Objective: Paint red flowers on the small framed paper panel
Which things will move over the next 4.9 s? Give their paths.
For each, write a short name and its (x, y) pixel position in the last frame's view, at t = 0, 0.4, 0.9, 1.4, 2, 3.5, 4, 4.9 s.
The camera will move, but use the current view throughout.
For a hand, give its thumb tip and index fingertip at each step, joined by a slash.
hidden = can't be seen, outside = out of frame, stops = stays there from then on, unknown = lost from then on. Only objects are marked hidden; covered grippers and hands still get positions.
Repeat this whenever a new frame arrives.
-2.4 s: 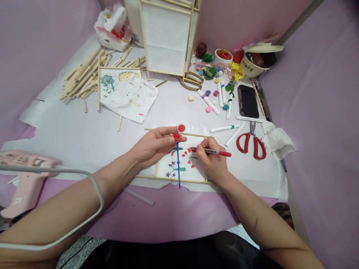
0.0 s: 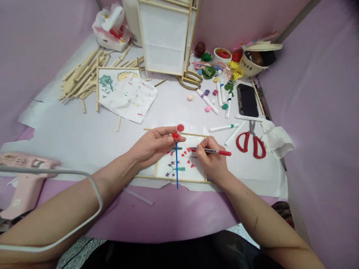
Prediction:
red marker pen: (211, 151) (220, 153) (220, 143) (216, 143) stops
blue paintbrush: (177, 162) (175, 162) (167, 156) (165, 165) (183, 176) (251, 163) (222, 158) (220, 157)
small red paint pot with flip lid: (176, 136) (176, 136) (163, 128) (157, 133) (171, 147) (176, 148) stops
left hand: (175, 138)/(179, 130) (175, 138)/(179, 131) (164, 131)/(168, 121) (158, 137)/(162, 125) (172, 152)/(176, 140) (178, 155)/(177, 140) (174, 152)/(174, 138) (177, 152)/(177, 139)
right hand: (200, 147)/(203, 153) (206, 146)/(208, 151) (224, 141)/(212, 131) (223, 140)/(210, 133) (181, 175)/(170, 173) (253, 166)/(235, 161) (219, 156)/(210, 160) (215, 155)/(207, 159)

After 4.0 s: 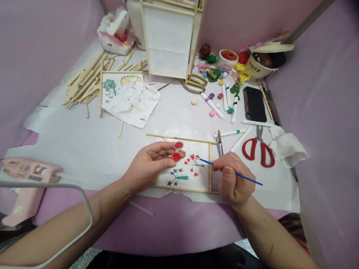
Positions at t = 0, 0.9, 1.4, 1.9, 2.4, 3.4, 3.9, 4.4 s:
right hand: (225, 168)/(215, 172) (221, 167)/(212, 171) (222, 166)/(213, 172) (223, 165)/(213, 170) (221, 165)/(214, 169) (219, 164)/(212, 170) stops

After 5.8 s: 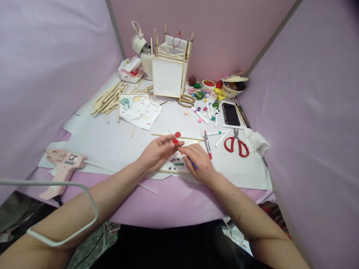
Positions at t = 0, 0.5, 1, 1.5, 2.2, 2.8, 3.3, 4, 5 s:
red marker pen: (208, 145) (208, 145) (208, 149) (211, 146) (202, 155) stops
blue paintbrush: (184, 152) (169, 140) (172, 145) (174, 150) stops
small red paint pot with flip lid: (176, 140) (160, 126) (165, 130) (169, 135) stops
left hand: (178, 143)/(178, 137) (162, 129)/(162, 124) (166, 133)/(166, 128) (168, 136)/(170, 132) stops
right hand: (185, 158)/(176, 149) (198, 176)/(201, 172) (203, 158)/(206, 152) (208, 146)/(203, 137) (187, 146)/(187, 142) (187, 147)/(190, 148) stops

